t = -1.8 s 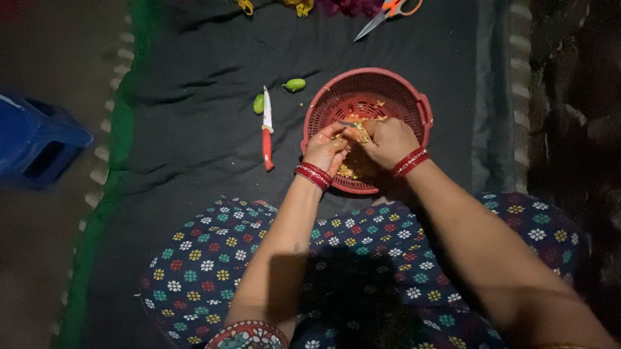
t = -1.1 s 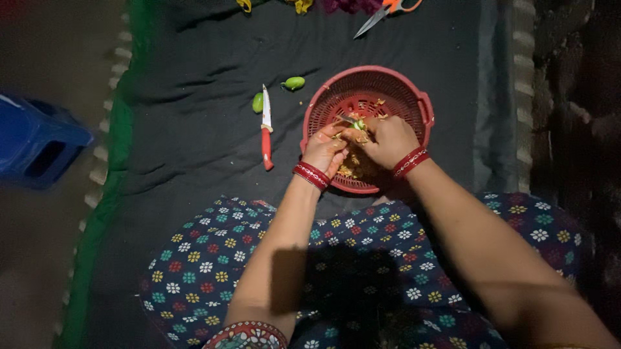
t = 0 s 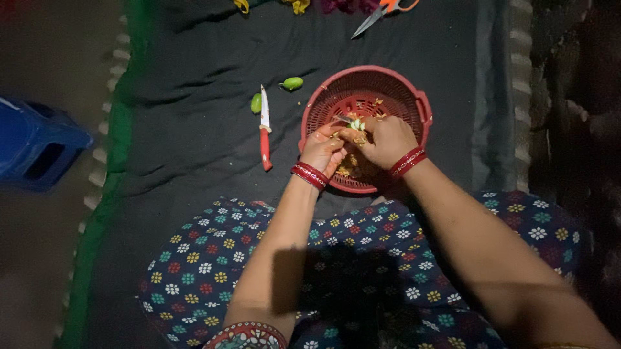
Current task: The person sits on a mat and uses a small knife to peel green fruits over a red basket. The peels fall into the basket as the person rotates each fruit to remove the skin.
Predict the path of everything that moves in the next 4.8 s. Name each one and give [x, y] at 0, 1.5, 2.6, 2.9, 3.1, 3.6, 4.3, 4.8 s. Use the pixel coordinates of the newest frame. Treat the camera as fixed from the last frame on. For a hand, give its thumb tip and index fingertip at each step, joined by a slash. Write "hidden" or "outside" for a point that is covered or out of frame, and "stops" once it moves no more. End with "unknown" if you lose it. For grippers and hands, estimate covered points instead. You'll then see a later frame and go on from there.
left hand: [344, 140]/[348, 127] [344, 140]/[346, 124] [344, 142]/[348, 127] [343, 143]/[348, 125] [341, 136]/[342, 128] [340, 128]/[341, 121] [344, 135]/[347, 127] [343, 135]/[345, 124]
right hand: [345, 134]/[365, 136] [347, 131]/[360, 130] [349, 134]/[360, 128] [347, 134]/[361, 131] [351, 135]/[365, 128] [351, 139]/[359, 124] [352, 135]/[361, 128] [349, 134]/[359, 131]

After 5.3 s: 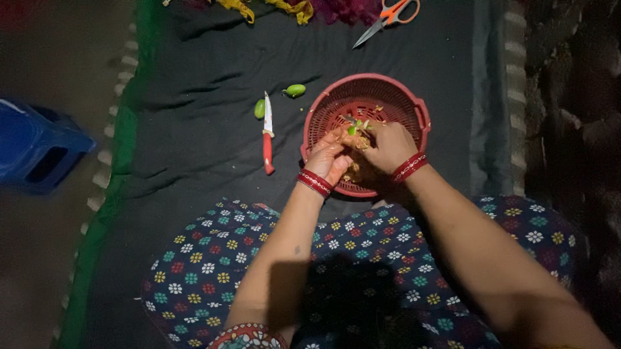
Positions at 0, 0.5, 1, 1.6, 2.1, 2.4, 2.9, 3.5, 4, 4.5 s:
left hand: [343, 145]/[347, 128] [339, 139]/[344, 129] stops

